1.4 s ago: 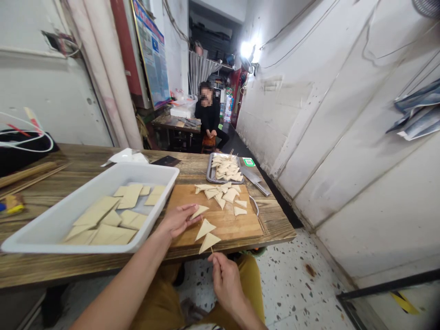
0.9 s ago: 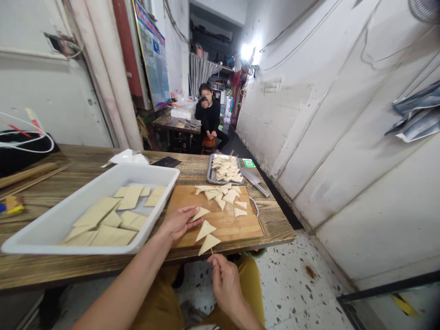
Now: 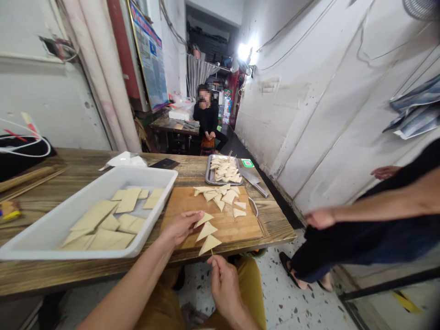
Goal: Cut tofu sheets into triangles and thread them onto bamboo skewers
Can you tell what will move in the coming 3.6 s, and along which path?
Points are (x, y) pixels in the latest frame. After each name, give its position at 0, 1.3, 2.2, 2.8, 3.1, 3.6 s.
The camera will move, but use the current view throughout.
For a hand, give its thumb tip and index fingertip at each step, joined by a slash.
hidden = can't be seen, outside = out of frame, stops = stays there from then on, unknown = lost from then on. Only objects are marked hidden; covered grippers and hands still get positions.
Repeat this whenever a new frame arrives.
bamboo skewer with tofu triangles: (208, 239) (209, 222) (209, 227) (209, 229) (209, 231) (204, 235)
tofu triangle: (204, 219) (206, 209) (205, 210) (205, 213) (205, 214) (199, 218)
left hand: (205, 215)/(206, 213) (215, 229)/(214, 229) (205, 219)/(207, 218) (209, 223)/(211, 223) (201, 214)/(204, 215) (197, 214)/(200, 214)
right hand: (215, 262)/(207, 265) (215, 251)/(207, 259) (215, 252)/(207, 258) (214, 254)/(206, 261) (215, 255)/(207, 261) (211, 259)/(203, 265)

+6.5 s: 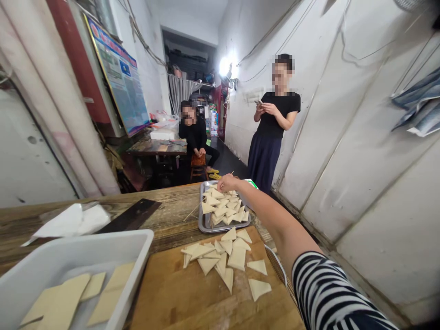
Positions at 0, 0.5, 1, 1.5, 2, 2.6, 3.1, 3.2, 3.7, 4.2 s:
tofu triangle: hidden hidden hidden hidden (197, 257) (202, 292) (193, 291) (193, 292) (194, 295) (198, 302)
right hand: (218, 190)/(218, 187) (222, 188)/(218, 187) (292, 271)/(295, 273) (292, 282)/(296, 279) (299, 284)/(299, 281) outside outside outside outside outside

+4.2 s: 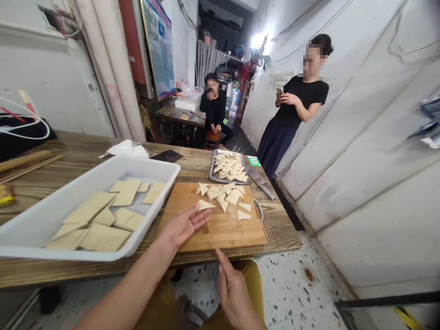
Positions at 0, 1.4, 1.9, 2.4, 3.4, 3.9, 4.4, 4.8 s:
thin bamboo skewer: (212, 234) (210, 233) (210, 233) (209, 235) (211, 233) (211, 234) (229, 229) (232, 230)
tofu triangle: (205, 205) (207, 212) (209, 210) (206, 211) (210, 213) (209, 217) (228, 225) (231, 226)
left hand: (200, 208)/(200, 207) (204, 209)/(204, 207) (204, 209)/(206, 209) (202, 209)/(203, 208) (204, 212)/(205, 211) (205, 214)/(206, 212) (214, 208)/(214, 204) (214, 198)/(214, 199)
right hand: (219, 270)/(216, 249) (216, 267)/(210, 249) (216, 266)/(209, 249) (215, 272)/(210, 252) (217, 264)/(210, 248) (218, 264)/(209, 254) (232, 250)/(223, 247) (235, 249)/(226, 248)

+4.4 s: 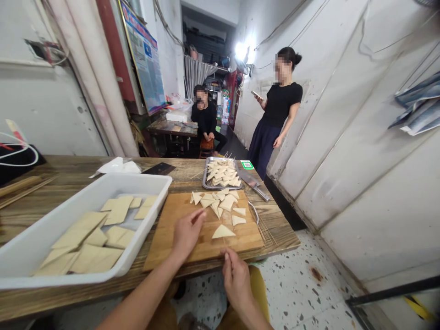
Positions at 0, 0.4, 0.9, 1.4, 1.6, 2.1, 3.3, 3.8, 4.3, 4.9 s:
thin bamboo skewer: (223, 236) (227, 236) (225, 238) (204, 242) (202, 242) (202, 242) (206, 240) stops
tofu triangle: (223, 232) (226, 232) (225, 235) (205, 245) (204, 247) (204, 246) (206, 245) stops
tofu triangle: hidden hidden (201, 213) (196, 212) (196, 214) (197, 215) (201, 215) (201, 217) (201, 219) (202, 222)
left hand: (207, 216)/(208, 212) (208, 206)/(208, 206) (199, 213)/(202, 208) (191, 215)/(192, 208) (190, 215)/(191, 210) (191, 215)/(191, 208) (196, 216)/(197, 213) (197, 216)/(197, 214) (198, 218)/(197, 217) (200, 220)/(198, 219)
right hand: (228, 256)/(219, 254) (231, 256)/(222, 255) (229, 258)/(220, 257) (212, 269)/(203, 270) (212, 269)/(202, 270) (212, 270)/(203, 271) (213, 269)/(203, 269) (214, 271)/(203, 269) (213, 270)/(203, 268) (213, 269)/(203, 265)

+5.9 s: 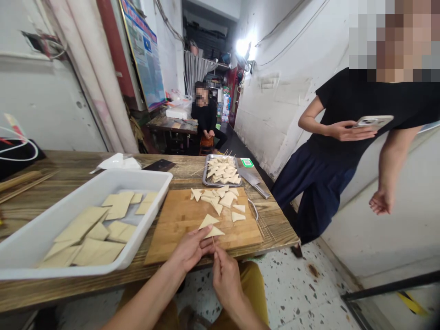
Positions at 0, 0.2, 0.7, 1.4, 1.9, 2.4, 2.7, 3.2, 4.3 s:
thin bamboo skewer: (213, 233) (214, 231) (210, 238) (230, 233) (236, 235) (234, 239) (222, 245) (219, 245) (218, 239)
tofu triangle: (214, 232) (217, 235) (211, 243) (230, 239) (237, 241) (235, 244) (224, 251) (221, 251) (220, 247)
tofu triangle: (208, 221) (210, 220) (208, 227) (228, 228) (235, 230) (232, 233) (220, 238) (217, 240) (217, 235)
tofu triangle: hidden hidden hidden hidden (219, 215) (221, 215) (208, 215) (209, 214) (213, 218)
left hand: (213, 228)/(211, 229) (216, 230)/(214, 230) (208, 222)/(210, 220) (212, 211)/(220, 207) (214, 213)/(220, 210) (221, 217)/(222, 213) (208, 213)/(209, 211) (207, 211)/(209, 209) (211, 216)/(213, 214)
right hand: (217, 255)/(207, 253) (218, 253)/(208, 252) (216, 262)/(207, 262) (235, 256)/(226, 255) (241, 257)/(233, 256) (238, 263)/(230, 263) (229, 269)/(221, 268) (227, 269)/(218, 268) (226, 263)/(215, 262)

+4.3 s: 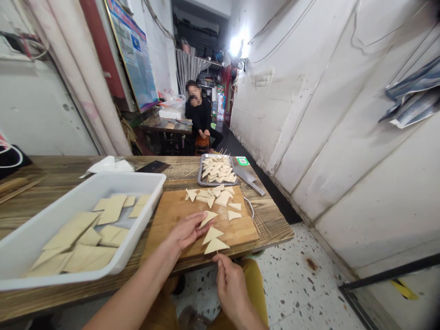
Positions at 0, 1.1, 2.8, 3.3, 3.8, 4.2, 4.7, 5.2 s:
thin bamboo skewer: (214, 238) (209, 234) (210, 152) hidden hidden hidden hidden hidden
tofu triangle: (208, 217) (206, 218) (208, 148) hidden hidden hidden hidden hidden
right hand: (221, 262)/(211, 261) (217, 259)/(211, 264) (210, 155)/(213, 155) unknown

